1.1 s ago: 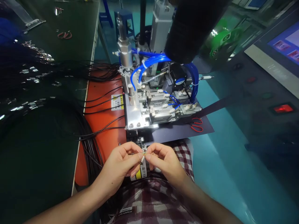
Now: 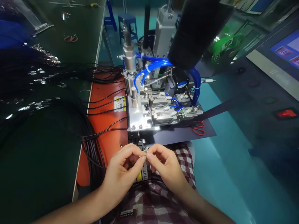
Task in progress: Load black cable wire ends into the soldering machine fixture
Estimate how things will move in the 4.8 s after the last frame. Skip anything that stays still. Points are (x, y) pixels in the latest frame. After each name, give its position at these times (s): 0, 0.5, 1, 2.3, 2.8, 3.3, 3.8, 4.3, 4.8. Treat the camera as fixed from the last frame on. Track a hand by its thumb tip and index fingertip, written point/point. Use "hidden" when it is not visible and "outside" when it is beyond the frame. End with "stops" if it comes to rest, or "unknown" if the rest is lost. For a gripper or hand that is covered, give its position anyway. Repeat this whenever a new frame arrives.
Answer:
black cable with stripped wire ends: (145, 154) (144, 150) (143, 142) (144, 142) (144, 142) (144, 142) (145, 142) (143, 142) (141, 142)
left hand: (147, 157)/(145, 159) (141, 150)/(143, 146) (127, 147)/(142, 141) (129, 148)/(142, 140) (132, 146)/(142, 140) (131, 147)/(142, 140) (132, 148)/(142, 140) (131, 148)/(140, 142) (132, 148)/(140, 142)
right hand: (147, 154)/(149, 160) (149, 145)/(151, 150) (145, 139)/(148, 143) (146, 139)/(147, 143) (147, 139)/(148, 143) (146, 139)/(148, 143) (149, 139)/(148, 141) (149, 137)/(149, 140) (144, 136)/(145, 141)

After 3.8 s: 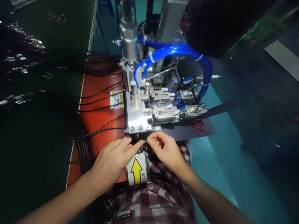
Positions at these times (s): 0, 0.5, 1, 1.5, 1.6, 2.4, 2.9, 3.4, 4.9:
left hand: (130, 150)/(141, 141) (129, 151)/(139, 144) (131, 151)/(138, 144) (131, 151)/(138, 144) (131, 151)/(138, 144) (129, 151)/(138, 144) (128, 150)/(138, 143) (129, 150)/(138, 144) (124, 154)/(137, 143)
right hand: (148, 140)/(148, 142) (149, 137)/(148, 141) (143, 137)/(145, 142) (142, 138)/(143, 142) (143, 137)/(144, 142) (144, 138)/(145, 141) (148, 136)/(147, 140) (148, 139)/(148, 145) (146, 137)/(147, 145)

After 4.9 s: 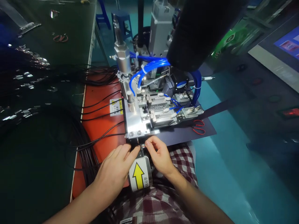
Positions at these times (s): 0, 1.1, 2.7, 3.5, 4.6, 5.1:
black cable with stripped wire ends: (142, 147) (122, 152) (108, 139) stops
black cable with stripped wire ends: hidden hidden (106, 176) (144, 167) (144, 161) (145, 160)
left hand: (126, 159)/(138, 148) (110, 174)/(117, 154) (81, 168)/(92, 171) (144, 172)/(150, 171) (143, 156)/(142, 161) (147, 162)/(145, 164)
right hand: (146, 141)/(148, 149) (146, 141)/(148, 149) (171, 148)/(165, 150) (152, 168)/(151, 168) (144, 163)/(146, 169) (151, 157)/(151, 163)

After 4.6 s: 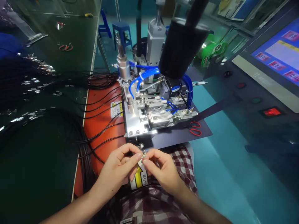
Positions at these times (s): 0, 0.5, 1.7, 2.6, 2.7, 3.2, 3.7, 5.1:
left hand: (142, 153)/(141, 158) (145, 158)/(143, 161) (144, 158)/(142, 163) stops
right hand: (143, 160)/(144, 166) (149, 154)/(149, 160) (146, 157)/(147, 159) (144, 158)/(146, 159) (144, 158)/(146, 159) (144, 157)/(146, 159) (144, 156)/(145, 159) (145, 154)/(146, 159)

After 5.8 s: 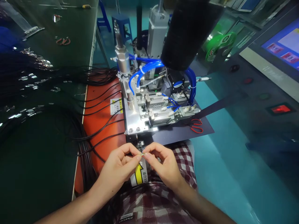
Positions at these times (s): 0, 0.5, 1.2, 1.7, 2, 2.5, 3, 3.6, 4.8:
black cable with stripped wire ends: (143, 154) (144, 154) (140, 145) stops
left hand: (144, 154)/(139, 159) (146, 155)/(143, 158) (134, 149)/(139, 148) (128, 150)/(141, 144) (129, 151)/(141, 143) (130, 151)/(141, 143) (131, 151)/(140, 143) (133, 150)/(140, 142) (132, 150)/(139, 145)
right hand: (145, 153)/(144, 156) (145, 152)/(147, 159) (146, 141)/(149, 146) (144, 141)/(147, 146) (144, 141)/(147, 145) (146, 141)/(147, 145) (146, 142)/(147, 145) (147, 141)/(148, 146) (146, 145)/(147, 149)

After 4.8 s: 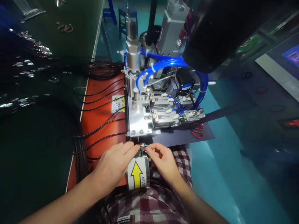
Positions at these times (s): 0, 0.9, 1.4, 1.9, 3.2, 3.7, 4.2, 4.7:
black cable with stripped wire ends: (142, 147) (140, 147) (142, 146) (142, 147) (142, 147) (143, 147) (123, 151) (100, 131)
left hand: (132, 153)/(140, 148) (132, 152)/(139, 148) (133, 153)/(141, 148) (131, 153)/(140, 149) (131, 156)/(140, 148) (130, 157)/(140, 147) (114, 172)/(118, 153) (112, 155)/(115, 139)
right hand: (147, 148)/(147, 152) (142, 143)/(143, 147) (146, 142)/(147, 147) (146, 142)/(147, 147) (145, 141)/(145, 148) (145, 141)/(146, 147) (153, 139)/(147, 146) (164, 146)/(159, 152)

